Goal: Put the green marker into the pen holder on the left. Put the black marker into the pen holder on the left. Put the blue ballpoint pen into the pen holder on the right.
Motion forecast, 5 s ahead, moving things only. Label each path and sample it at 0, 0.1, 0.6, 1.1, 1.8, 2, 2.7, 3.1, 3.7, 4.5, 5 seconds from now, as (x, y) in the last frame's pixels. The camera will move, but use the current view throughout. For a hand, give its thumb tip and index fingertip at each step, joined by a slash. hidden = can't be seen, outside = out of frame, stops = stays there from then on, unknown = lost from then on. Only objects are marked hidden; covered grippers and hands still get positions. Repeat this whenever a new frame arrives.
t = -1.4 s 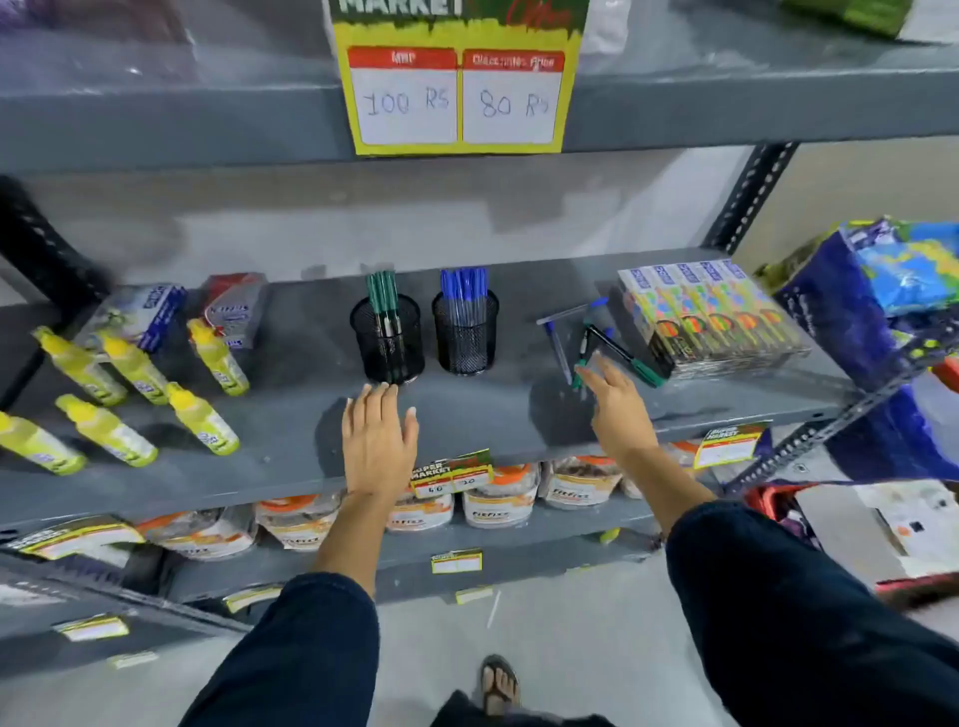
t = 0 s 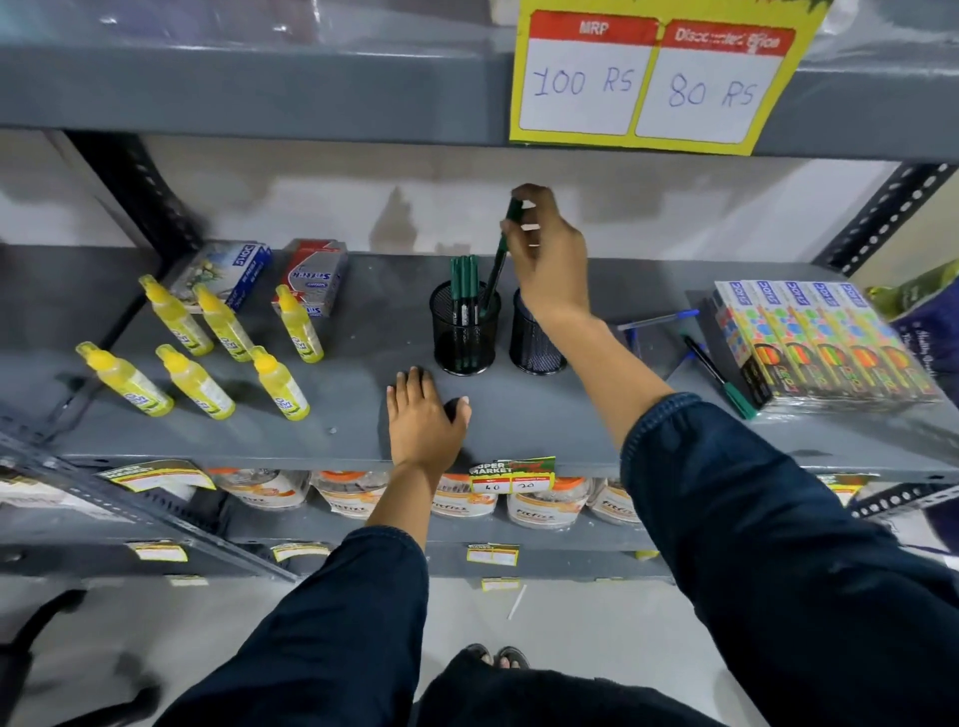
green-capped black marker: (502, 252) (485, 271) (475, 299) hidden hidden hidden hidden hidden hidden hidden hidden
green-capped black marker: (719, 376) (719, 376) (719, 376) (713, 362) (704, 309) (623, 248) (471, 294) hidden hidden hidden hidden
blue ballpoint pen: (635, 348) (635, 348) (635, 348) (635, 348) (635, 348) (635, 348) (635, 348) (635, 348) (614, 373) (585, 247) hidden
left hand: (460, 398)/(422, 370) (460, 400)/(424, 373) (461, 399)/(424, 373) (485, 391)/(430, 367) (476, 390)/(435, 371) stops
right hand: (512, 222)/(515, 199) (489, 240)/(490, 217) (516, 257)/(508, 236) (702, 392)/(719, 364) (713, 287)/(729, 266) (632, 211)/(649, 195) (501, 246)/(500, 225) (636, 354)/(647, 350) (623, 381)/(626, 364) (592, 236)/(599, 180) (639, 291)/(649, 266)

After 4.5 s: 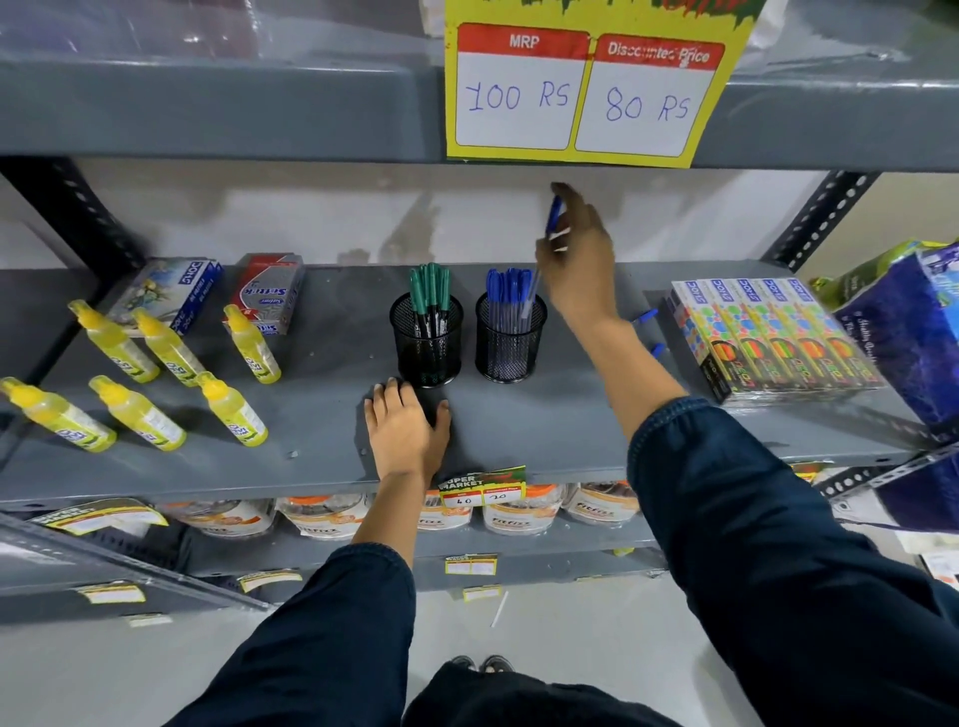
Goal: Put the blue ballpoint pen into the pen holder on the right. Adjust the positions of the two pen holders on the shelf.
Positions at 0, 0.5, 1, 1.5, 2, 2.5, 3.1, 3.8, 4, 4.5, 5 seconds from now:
blue ballpoint pen: (653, 354) (653, 354) (633, 418) (579, 259) hidden hidden hidden hidden hidden hidden hidden
blue ballpoint pen: (635, 321) (635, 321) (635, 321) (635, 321) (635, 321) (610, 360) (603, 304) (524, 297) hidden hidden hidden
black mesh holder with green markers: (427, 339) (427, 339) (427, 339) (427, 339) (427, 339) (427, 339) (427, 339) (427, 339) (427, 339) (431, 339) (427, 371)
black mesh holder with blue pens: (509, 337) (509, 337) (509, 337) (509, 337) (509, 337) (509, 337) (509, 337) (509, 337) (509, 337) (513, 337) (518, 380)
left hand: (438, 403)/(401, 382) (438, 403)/(402, 385) (438, 404)/(402, 385) (439, 402)/(402, 383) (439, 402)/(401, 384) (439, 403)/(402, 386) (439, 401)/(401, 383) (440, 400)/(402, 381) (440, 394)/(394, 376) (462, 345)/(384, 292) (453, 375)/(406, 336)
right hand: (549, 243)/(553, 187) (599, 295)/(608, 270) (628, 378)/(644, 368) (573, 238)/(588, 189) (581, 299)/(589, 270) (588, 361)/(590, 367) (595, 271)/(586, 259) (524, 291)/(519, 259) (543, 280)/(538, 243) (509, 351)/(526, 330) (519, 389)/(536, 375)

